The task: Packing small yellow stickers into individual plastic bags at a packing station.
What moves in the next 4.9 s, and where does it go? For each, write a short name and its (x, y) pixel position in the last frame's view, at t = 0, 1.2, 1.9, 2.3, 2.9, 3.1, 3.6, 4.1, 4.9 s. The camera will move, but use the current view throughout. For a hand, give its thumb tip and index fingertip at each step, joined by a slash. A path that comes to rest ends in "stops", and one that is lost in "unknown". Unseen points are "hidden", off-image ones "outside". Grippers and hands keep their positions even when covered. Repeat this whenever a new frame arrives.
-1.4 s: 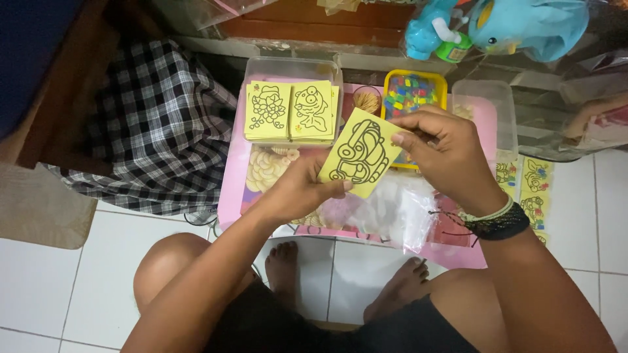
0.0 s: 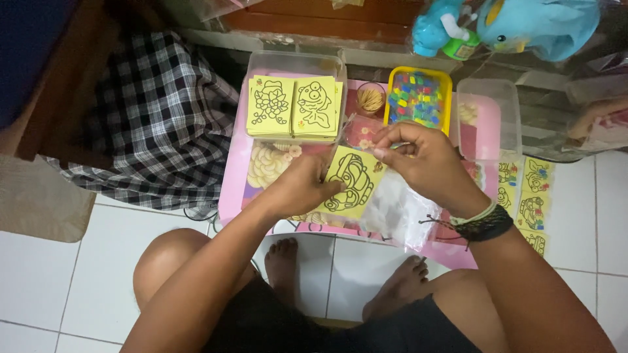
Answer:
yellow sticker card with car drawing: (351, 181) (314, 150) (343, 162) (343, 153) (285, 110) (280, 107) (277, 106) (292, 112) (326, 150)
small clear plastic bag: (355, 167) (318, 135) (349, 151) (346, 142) (286, 96) (283, 93) (282, 90) (295, 97) (332, 136)
pinch of small colorful pieces: hidden (408, 136) (359, 156) (338, 178) (287, 130) (279, 136) (284, 140) (289, 145) hidden
wooden toothpick: hidden hidden hidden hidden hidden hidden (374, 96) (382, 98) (350, 121)
left hand: (343, 190)/(347, 182) (303, 162)/(302, 152) (328, 174)/(326, 159) (325, 167)/(328, 153) (279, 130)/(271, 108) (275, 129)/(266, 109) (270, 126)/(263, 111) (280, 131)/(276, 115) (311, 164)/(308, 152)
right hand: (378, 157)/(378, 152) (404, 134)/(407, 131) (376, 150)/(373, 142) (415, 114)/(410, 103) (361, 105)/(363, 101) (359, 104)/(361, 103) (367, 101)/(369, 100) (397, 94)/(399, 88) (367, 119)/(366, 115)

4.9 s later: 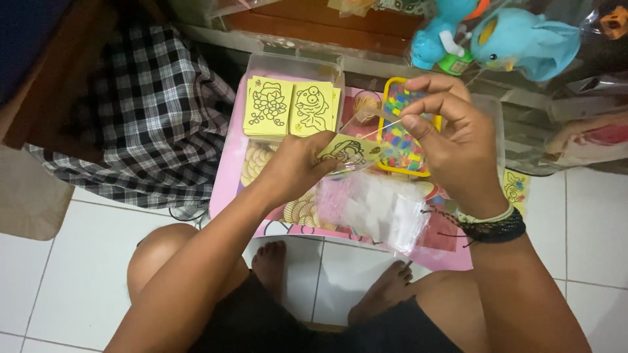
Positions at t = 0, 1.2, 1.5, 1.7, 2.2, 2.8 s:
yellow sticker card with car drawing: (349, 153) (357, 162) (353, 163) (353, 160) (359, 166) (362, 170)
small clear plastic bag: (356, 140) (358, 150) (354, 151) (355, 149) (363, 157) (365, 163)
left hand: (333, 166)/(332, 154) (342, 161)/(354, 143) (344, 144)/(356, 141) (339, 134)/(356, 135) (344, 152)/(357, 123) (352, 154)/(369, 131)
right hand: (401, 127)/(400, 123) (387, 139)/(378, 139) (383, 140)/(373, 141) (388, 135)/(376, 141) (405, 128)/(388, 135) (393, 161)/(395, 140)

